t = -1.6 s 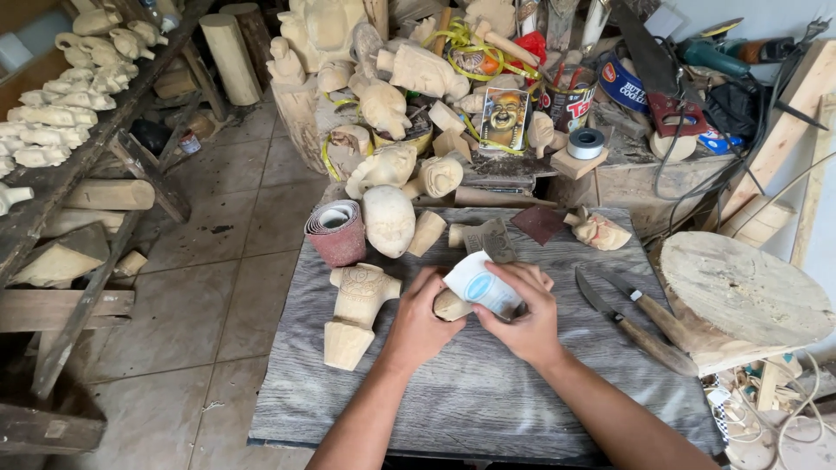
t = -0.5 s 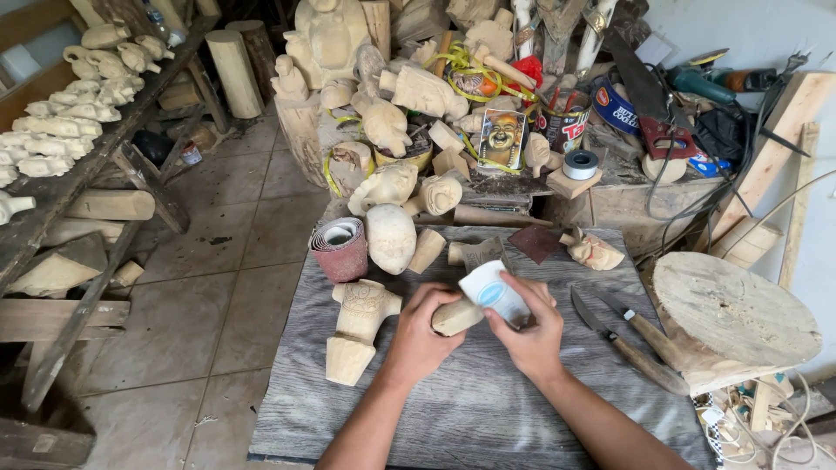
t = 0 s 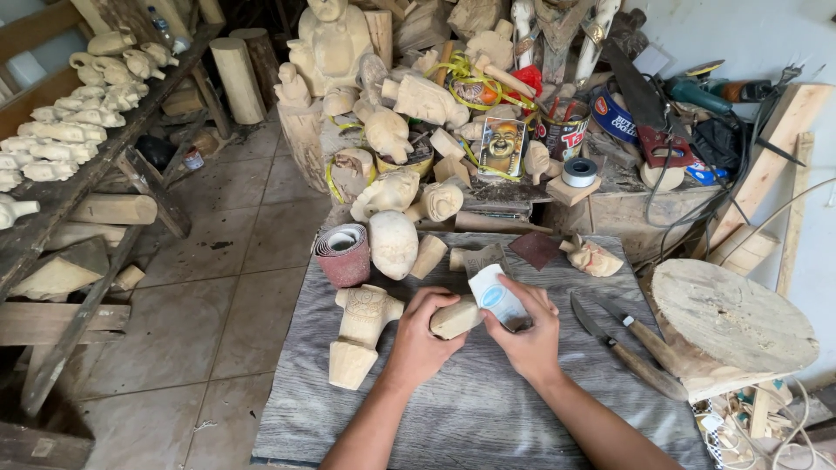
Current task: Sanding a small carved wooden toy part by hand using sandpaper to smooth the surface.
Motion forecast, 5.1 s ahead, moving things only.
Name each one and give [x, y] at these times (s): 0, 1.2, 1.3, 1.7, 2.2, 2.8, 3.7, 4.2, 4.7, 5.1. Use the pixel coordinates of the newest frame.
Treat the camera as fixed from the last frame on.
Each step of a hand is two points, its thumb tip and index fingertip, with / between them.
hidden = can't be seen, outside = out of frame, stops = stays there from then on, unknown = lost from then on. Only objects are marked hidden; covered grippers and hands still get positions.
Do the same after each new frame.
white-backed sandpaper with blue logo: [498, 296] [492, 300] [489, 307] [482, 309] [486, 305] [491, 299] [489, 306] [500, 295] [494, 299] [477, 315]
right hand: [484, 315]/[501, 279] [481, 319]/[502, 284] [479, 325]/[499, 287] [470, 324]/[488, 288] [473, 322]/[493, 287] [480, 318]/[502, 282] [478, 325]/[499, 284] [490, 312]/[510, 278] [480, 318]/[503, 280] [464, 337]/[484, 295]

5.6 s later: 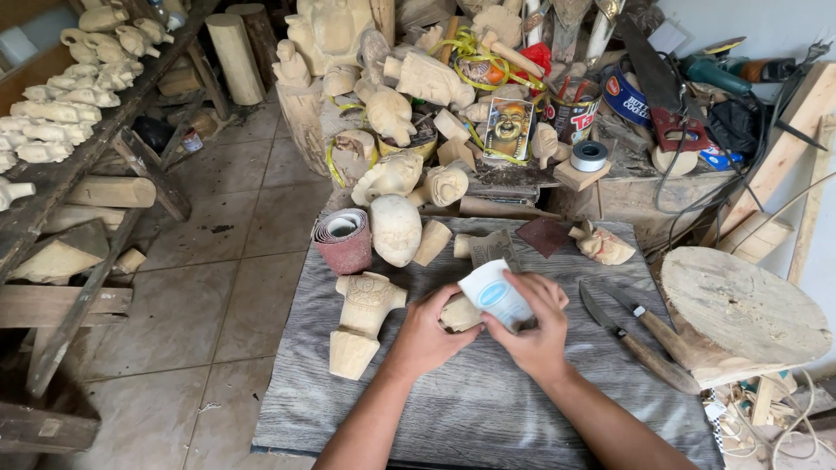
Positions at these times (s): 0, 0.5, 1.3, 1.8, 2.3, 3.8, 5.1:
white-backed sandpaper with blue logo: [496, 294] [507, 284] [487, 302] [504, 285] [506, 284] [496, 296] [479, 304]
right hand: [483, 313]/[508, 272] [498, 300]/[521, 265] [474, 323]/[498, 282] [492, 301]/[515, 267] [492, 302]/[514, 266] [484, 317]/[508, 276] [466, 323]/[486, 284]

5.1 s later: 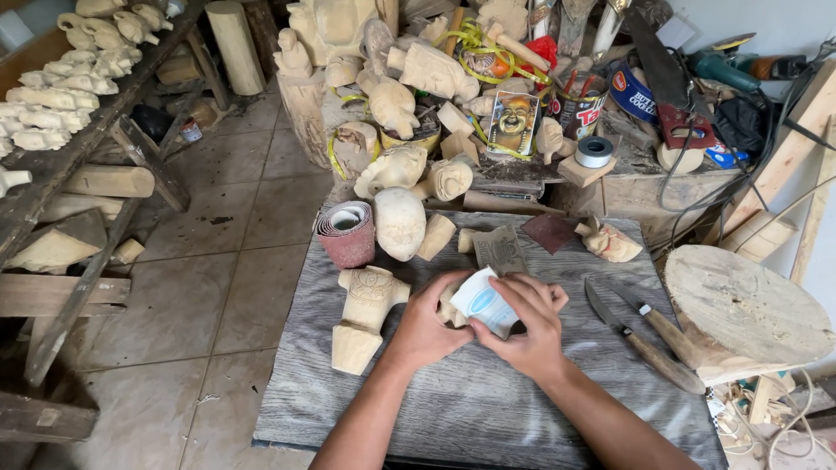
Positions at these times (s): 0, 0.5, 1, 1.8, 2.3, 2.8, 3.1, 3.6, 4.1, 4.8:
small carved wooden toy part: [452, 307] [451, 306] [454, 306] [452, 308] [450, 307] [454, 307] [460, 304] [456, 306] [457, 304] [468, 300]
white-backed sandpaper with blue logo: [485, 300] [489, 298] [493, 293] [488, 301] [486, 301] [490, 296] [499, 284] [493, 292] [495, 289] [509, 276]
right hand: [471, 320]/[492, 281] [477, 316]/[497, 280] [480, 312]/[502, 277] [478, 320]/[498, 282] [476, 321]/[498, 283] [479, 317]/[501, 279] [486, 303]/[512, 267] [479, 312]/[500, 274] [483, 310]/[504, 271] [497, 292]/[521, 258]

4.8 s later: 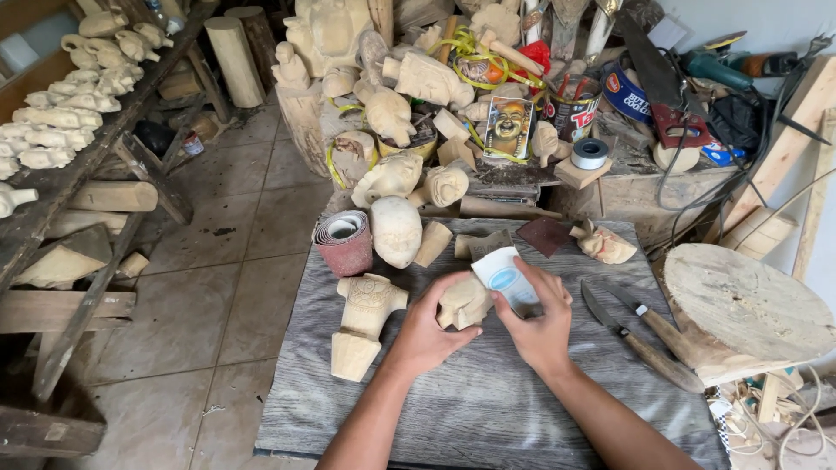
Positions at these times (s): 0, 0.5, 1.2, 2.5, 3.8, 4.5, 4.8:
white-backed sandpaper with blue logo: [506, 278] [510, 278] [486, 295] [507, 275] [510, 274] [499, 287] [507, 277]
left hand: [479, 332]/[468, 273] [482, 333]/[472, 276] [478, 331]/[470, 283] [481, 333]/[476, 280] [483, 335]/[477, 285] [479, 337]/[470, 291] [481, 334]/[476, 284]
right hand: [494, 295]/[517, 260] [498, 294]/[522, 259] [476, 315]/[495, 273] [497, 291]/[520, 257] [501, 291]/[524, 256] [488, 306]/[509, 266] [496, 293]/[519, 258]

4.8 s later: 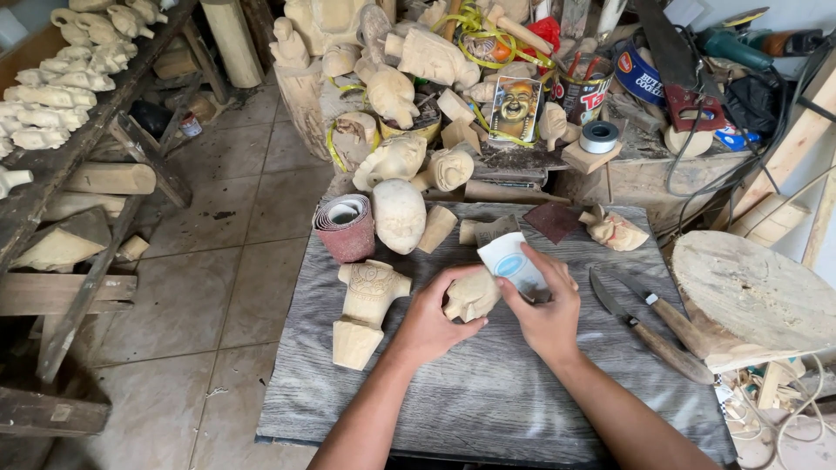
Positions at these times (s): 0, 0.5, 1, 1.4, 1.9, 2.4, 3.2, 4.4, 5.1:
small carved wooden toy part: [472, 295] [469, 295] [469, 293] [470, 289] [458, 305] [466, 305] [463, 306] [472, 299] [462, 307]
white-backed sandpaper with blue logo: [512, 265] [508, 268] [508, 268] [512, 266] [487, 287] [493, 277] [490, 286] [506, 266] [483, 285]
left hand: [485, 324]/[480, 272] [482, 327]/[475, 276] [481, 324]/[476, 269] [488, 322]/[478, 268] [484, 313]/[476, 294] [487, 318]/[483, 288] [484, 317]/[480, 280] stops
right hand: [500, 282]/[525, 246] [498, 288]/[522, 249] [496, 287]/[521, 247] [499, 282]/[525, 243] [474, 307]/[497, 263] [486, 298]/[503, 257] [486, 307]/[498, 264] [502, 287]/[518, 247] [483, 308]/[492, 265]

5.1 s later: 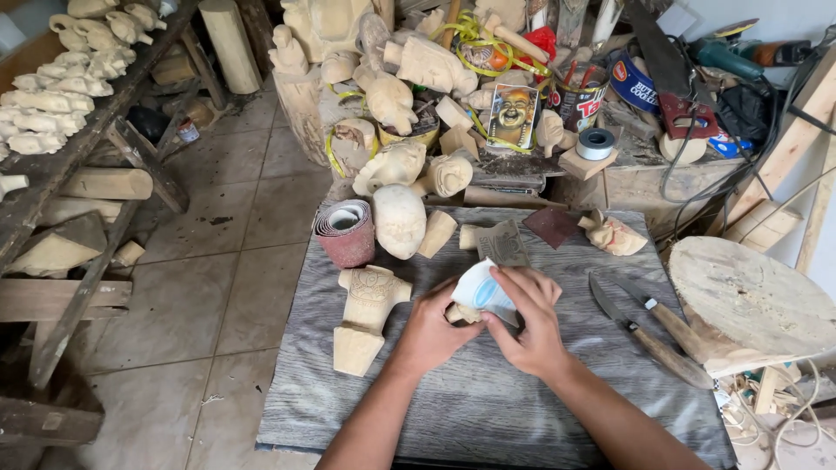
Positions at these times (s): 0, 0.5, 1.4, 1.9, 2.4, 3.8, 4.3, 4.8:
white-backed sandpaper with blue logo: [485, 290] [489, 284] [496, 277] [508, 271] [509, 266] [494, 292] [498, 285] [496, 281]
right hand: [484, 313]/[493, 270] [487, 309]/[498, 269] [493, 301]/[507, 262] [506, 292]/[522, 253] [511, 289]/[523, 251] [486, 315]/[503, 273] [493, 307]/[506, 267] [491, 303]/[503, 265]

